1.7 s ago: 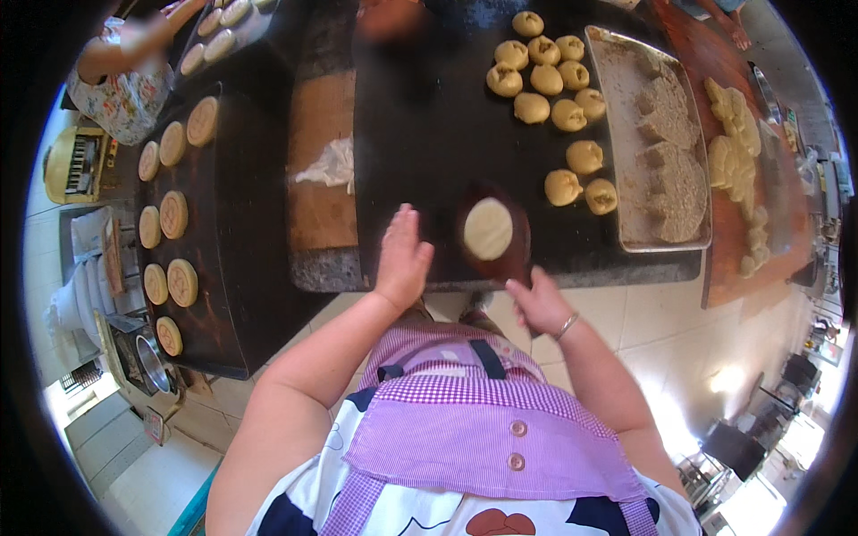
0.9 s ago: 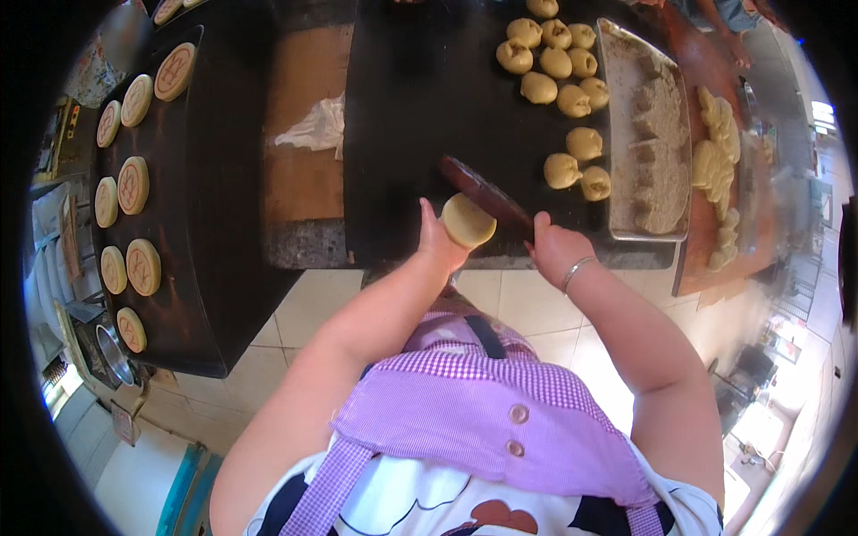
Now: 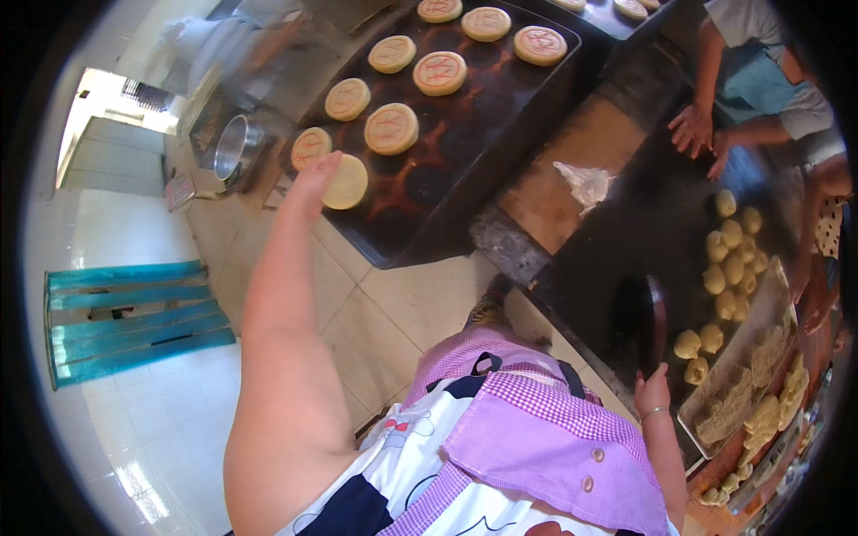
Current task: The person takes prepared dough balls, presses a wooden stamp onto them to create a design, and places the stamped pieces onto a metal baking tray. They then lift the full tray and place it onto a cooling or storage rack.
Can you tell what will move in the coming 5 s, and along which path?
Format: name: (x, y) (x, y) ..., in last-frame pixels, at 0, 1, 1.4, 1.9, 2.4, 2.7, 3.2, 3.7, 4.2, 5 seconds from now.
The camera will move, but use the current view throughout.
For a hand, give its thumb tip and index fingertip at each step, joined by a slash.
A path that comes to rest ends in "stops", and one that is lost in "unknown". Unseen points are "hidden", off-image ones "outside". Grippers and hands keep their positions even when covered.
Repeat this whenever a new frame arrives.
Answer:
wooden pastry mold: (653, 322) (599, 420) (610, 333) (608, 313) (591, 342) (608, 312) (595, 327) (664, 323) (661, 319) (646, 345)
filled dough piece: (688, 344) (684, 345) (640, 356) (626, 348) (613, 340) (615, 324) (611, 343) (653, 319) (649, 322) (486, 89)
left hand: (332, 158)/(335, 156) (679, 350)/(689, 339) (638, 355)/(646, 355) (628, 363)/(651, 352) (650, 344)/(668, 333) (619, 377)/(642, 371) (616, 357)/(643, 342) (591, 278)/(589, 261) (600, 300)/(614, 333) (493, 76)/(484, 66)
right hand: (639, 374)/(657, 366) (566, 437)/(572, 435) (590, 361)/(564, 362) (584, 356)/(560, 357) (583, 355)/(560, 357) (585, 356)/(565, 359) (584, 354)/(564, 359) (633, 383)/(649, 381) (650, 387)/(662, 384) (626, 396)/(646, 392)

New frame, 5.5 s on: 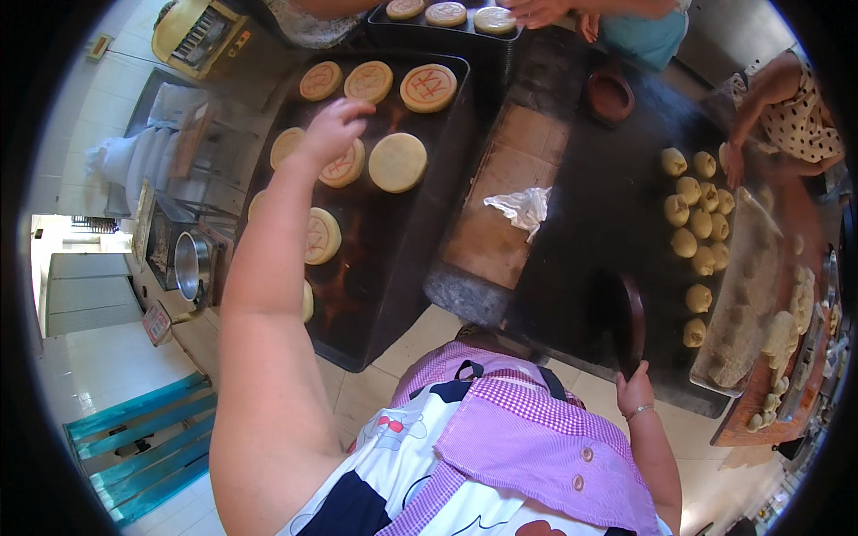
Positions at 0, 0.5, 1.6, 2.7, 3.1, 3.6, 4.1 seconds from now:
wooden pastry mold: (630, 322) (635, 327) (619, 415) (591, 339) (583, 324) (577, 346) (587, 316)
filled dough piece: (694, 332) (694, 332) (683, 329) (616, 344) (608, 341) (598, 337) (596, 315)
left hand: (367, 134)/(378, 117) (358, 177)/(363, 134) (675, 339)/(693, 324) (623, 343)/(633, 342) (623, 353)/(640, 332) (641, 325)/(655, 304) (620, 364)/(640, 353)
right hand: (621, 376)/(640, 365) (614, 377)/(636, 368) (601, 453)/(609, 449) (581, 359)/(564, 372) (578, 357)/(557, 372) stops

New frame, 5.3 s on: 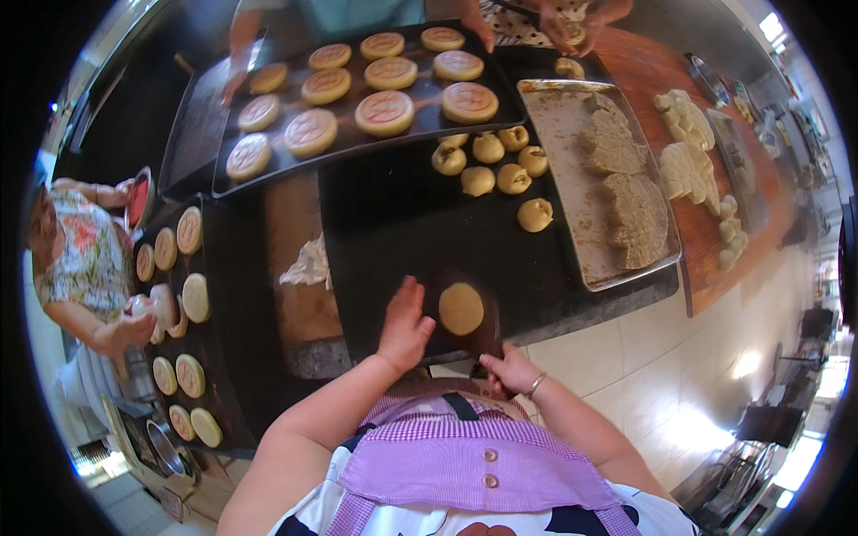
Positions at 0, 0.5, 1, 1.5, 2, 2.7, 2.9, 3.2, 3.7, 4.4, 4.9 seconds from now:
wooden pastry mold: (469, 318) (422, 272) (432, 297) (460, 262) (452, 266) (462, 263) stops
filled dough piece: (461, 308) (441, 272) (434, 324) (208, 383) (207, 370) stops
black baking tray of stamped cakes: (359, 100) (359, 100) (359, 100) (359, 100) (359, 100) (359, 100) (359, 100) (345, 107) (379, 145) (398, 461) (497, 478)
left hand: (430, 319)/(419, 288) (385, 308)/(420, 314) (393, 304)/(430, 299) (199, 366)/(200, 355) (192, 373)/(186, 341) (197, 362)/(175, 334) (226, 284)/(211, 261) (209, 162)/(210, 178) (245, 226)/(257, 241) outside (605, 462)/(606, 442)
right hand: (483, 352)/(491, 349) (496, 313)/(512, 294) (500, 324)/(511, 306) (513, 284)/(518, 273) (507, 295)/(508, 284) (515, 289)/(517, 278) (585, 226)/(583, 226) (563, 123)/(541, 144) (535, 109)/(515, 119) (541, 60)/(513, 52) (361, 414)/(372, 379)

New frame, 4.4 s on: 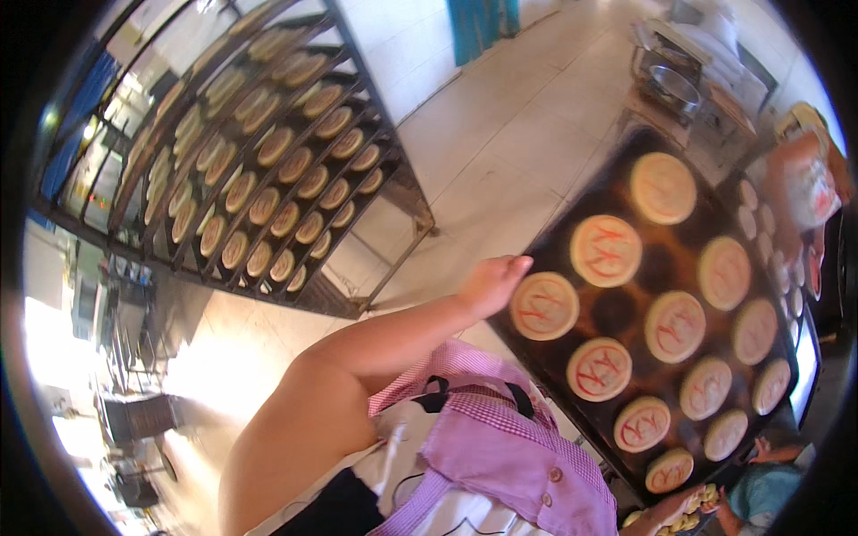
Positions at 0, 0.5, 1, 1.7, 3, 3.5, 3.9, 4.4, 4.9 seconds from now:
black baking tray of stamped cakes: (664, 328) (485, 319) (410, 290) hidden hidden hidden hidden hidden hidden
left hand: (522, 261)/(513, 276) (379, 384)/(389, 396) (345, 381)/(360, 387) (324, 317)/(326, 318) (668, 418)/(672, 423) (627, 525)/(626, 535) outside outside outside
right hand: (697, 483)/(702, 476) (609, 286)/(614, 308) (501, 204)/(510, 222) (486, 323)/(489, 327) (649, 430)/(654, 438) outside outside outside outside

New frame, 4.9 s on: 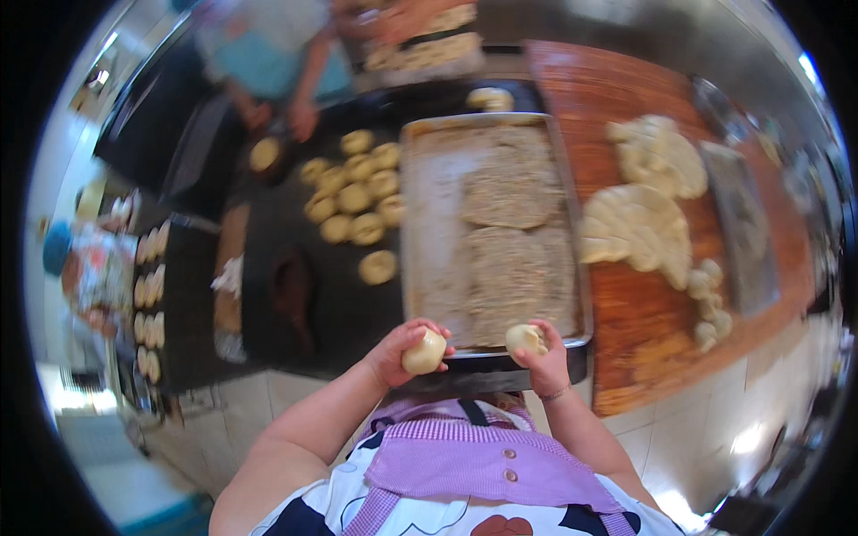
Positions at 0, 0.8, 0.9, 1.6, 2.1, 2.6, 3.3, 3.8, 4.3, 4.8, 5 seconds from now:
filled dough ball: (526, 340) (289, 232) stops
filled dough ball: (424, 351) (259, 235) (270, 240) (264, 234) stops
filled dough ball: (692, 277) (692, 277) (692, 277) (692, 277) (688, 281) (529, 347) (260, 250) hidden hidden hidden hidden
filled dough ball: (701, 328) (701, 328) (701, 328) (701, 328) (695, 326) (671, 325) (327, 283) stops
filled dough ball: (717, 313) (717, 313) (717, 313) (717, 313) (717, 313) (717, 313) (717, 313) (717, 313) (717, 313) (714, 309) (723, 294)
left hand: (420, 330)/(436, 330) (252, 225)/(256, 222) (267, 229)/(269, 223) (550, 318)/(568, 290) (684, 289)/(695, 269) (537, 335)/(539, 328) (249, 233)/(256, 228) (278, 190)/(270, 182) (663, 328)/(680, 290) (692, 310)/(707, 288) (689, 299)/(688, 256)
right hand: (510, 352)/(526, 325) (293, 238)/(291, 214) (303, 243)/(300, 218) (672, 343)/(700, 355) (679, 319)/(700, 323) (657, 324)/(676, 315) (341, 295)/(331, 267) (572, 328)/(589, 313) (697, 327)/(725, 325) (699, 307)/(720, 302) (711, 286)/(723, 289)

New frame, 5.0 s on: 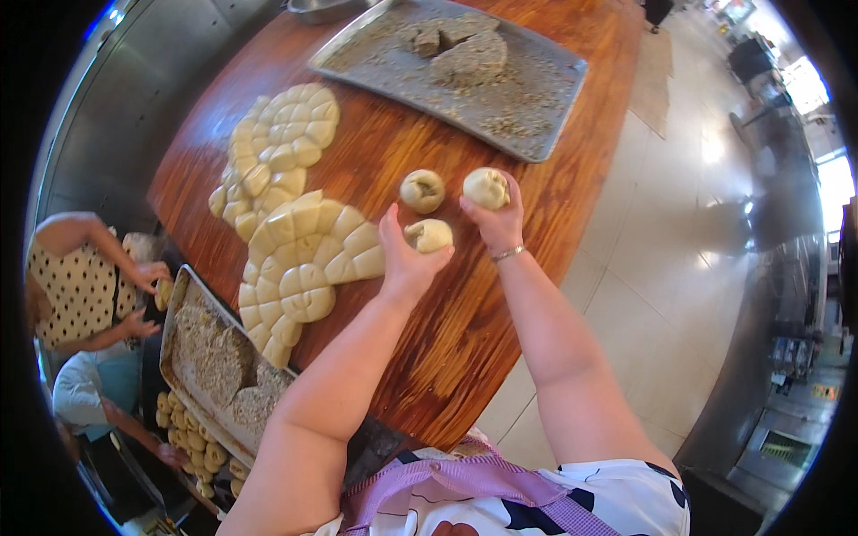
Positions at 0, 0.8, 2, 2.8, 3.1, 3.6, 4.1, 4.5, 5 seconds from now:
filled dough ball: (429, 236) (318, 485) outside outside outside outside outside outside outside
filled dough ball: (485, 189) (323, 412) (193, 467) (221, 511) (230, 516) stops
filled dough ball: (422, 190) (312, 379) (193, 461) (186, 463) stops
left hand: (444, 246)/(394, 207) (323, 499)/(312, 446) outside outside outside outside outside outside outside
right hand: (460, 198)/(489, 172) (313, 376)/(305, 369) (188, 467)/(191, 454) (232, 515)/(210, 503) (242, 514)/(223, 505) outside outside outside (235, 533)/outside

